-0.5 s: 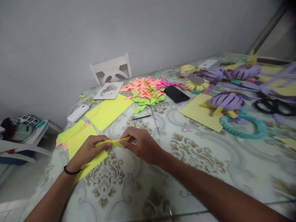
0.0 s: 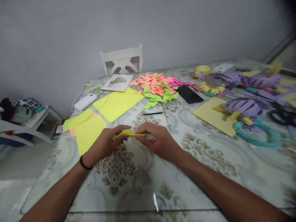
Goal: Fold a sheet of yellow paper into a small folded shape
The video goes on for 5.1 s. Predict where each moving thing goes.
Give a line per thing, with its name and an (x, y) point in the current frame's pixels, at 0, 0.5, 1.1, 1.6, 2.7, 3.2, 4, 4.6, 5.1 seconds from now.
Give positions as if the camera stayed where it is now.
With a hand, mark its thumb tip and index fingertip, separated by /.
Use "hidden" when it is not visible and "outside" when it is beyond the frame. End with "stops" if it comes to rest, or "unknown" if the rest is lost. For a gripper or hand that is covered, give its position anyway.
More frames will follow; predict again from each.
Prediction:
small folded yellow paper: (129, 133) (130, 137) (131, 137) (131, 137) (131, 140) (132, 141) (133, 136) (132, 134) (132, 132)
left hand: (128, 135)/(131, 128) (127, 137)/(129, 135) (128, 136)/(128, 137) (127, 135)/(129, 135) (128, 136)/(130, 138) (129, 138)/(132, 137) (128, 135)/(132, 133) (125, 130)/(124, 128) (125, 131)/(123, 126)
right hand: (136, 137)/(137, 138) (134, 139)/(134, 141) (135, 140)/(136, 142) (135, 141)/(135, 143) (135, 142)/(135, 144) (134, 144)/(134, 145) (138, 138)/(138, 139) (139, 132)/(141, 132) (139, 131)/(142, 133)

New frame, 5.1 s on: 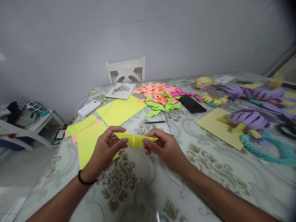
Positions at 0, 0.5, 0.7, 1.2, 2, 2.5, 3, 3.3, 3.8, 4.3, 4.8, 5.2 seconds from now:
small folded yellow paper: (135, 141) (135, 142) (135, 148) (138, 152) (136, 149) (137, 150) (137, 151) (137, 151) (135, 152) (135, 151) (135, 152) (135, 149)
left hand: (128, 139)/(126, 134) (130, 140)/(128, 137) (133, 145)/(130, 145) (137, 151)/(134, 161) (136, 149)/(139, 146) (134, 148)/(140, 148) (134, 148)/(136, 148) (133, 147)/(134, 148) (132, 145)/(132, 149) (134, 147)/(134, 148) (132, 146)/(132, 146) (132, 145)/(131, 144)
right hand: (142, 140)/(144, 142) (140, 142)/(144, 142) (138, 146)/(142, 144) (136, 148)/(141, 149) (140, 146)/(138, 146) (140, 145)/(139, 145) (137, 147)/(139, 147) (138, 145)/(139, 146) (138, 143)/(141, 147) (138, 146)/(139, 145) (141, 148)/(138, 150) (144, 146)/(139, 150)

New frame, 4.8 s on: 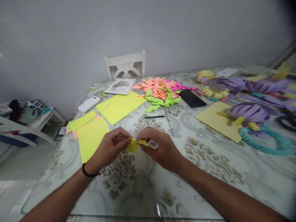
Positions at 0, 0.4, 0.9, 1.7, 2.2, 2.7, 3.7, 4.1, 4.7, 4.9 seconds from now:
right hand: (140, 141)/(137, 143) (143, 139)/(138, 143) (145, 139)/(140, 146) (145, 129)/(141, 131) (139, 140)/(136, 142) (134, 145)/(138, 138) (137, 136)/(138, 139) (137, 140)/(138, 142) (136, 140)/(137, 143) (138, 138)/(141, 143)

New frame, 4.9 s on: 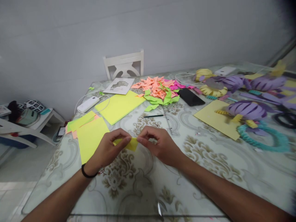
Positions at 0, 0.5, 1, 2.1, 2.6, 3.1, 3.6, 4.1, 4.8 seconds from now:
small folded yellow paper: (132, 144) (134, 135) (136, 146) (137, 144) (135, 143) (133, 147) (133, 148) (135, 153) (134, 144)
left hand: (130, 137)/(130, 139) (129, 134)/(128, 134) (132, 142)/(132, 141) (132, 140)/(133, 140) (124, 143)/(135, 143) (124, 145)/(135, 147) (132, 143)/(133, 142) (133, 143)/(133, 147) (132, 140)/(129, 142)
right hand: (137, 137)/(140, 142) (141, 131)/(142, 133) (135, 141)/(134, 141) (137, 138)/(137, 135) (136, 141)/(136, 138) (135, 141)/(135, 141) (136, 143)/(136, 146) (138, 144)/(138, 149) (139, 142)/(139, 147)

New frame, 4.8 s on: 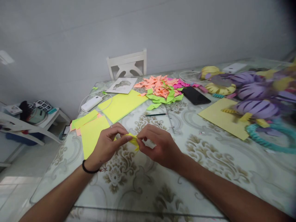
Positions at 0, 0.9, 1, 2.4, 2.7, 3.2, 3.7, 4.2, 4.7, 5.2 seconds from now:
small folded yellow paper: (134, 141) (135, 149) (135, 150) (131, 132) (132, 136) (134, 139) (132, 141) (131, 140) (131, 138) (132, 141)
left hand: (132, 137)/(129, 138) (134, 140)/(135, 139) (135, 139)/(134, 140) (124, 129)/(121, 137) (126, 129)/(128, 136) (134, 138)/(132, 145) (133, 139)/(133, 145) (131, 136)/(132, 146) (129, 132)/(130, 142) (132, 137)/(133, 146)
right hand: (139, 139)/(139, 144) (136, 142)/(138, 148) (136, 143)/(139, 149) (139, 130)/(139, 131) (137, 132)/(139, 135) (137, 133)/(138, 134) (136, 139)/(134, 141) (139, 139)/(133, 142) (137, 139)/(134, 139) (134, 139)/(137, 144)

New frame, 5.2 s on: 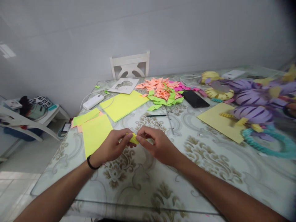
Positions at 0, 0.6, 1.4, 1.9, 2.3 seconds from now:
left hand: (134, 134)/(134, 144) (133, 131)/(135, 141) (135, 135)/(133, 138) (132, 137)/(135, 139) (135, 136)/(133, 135)

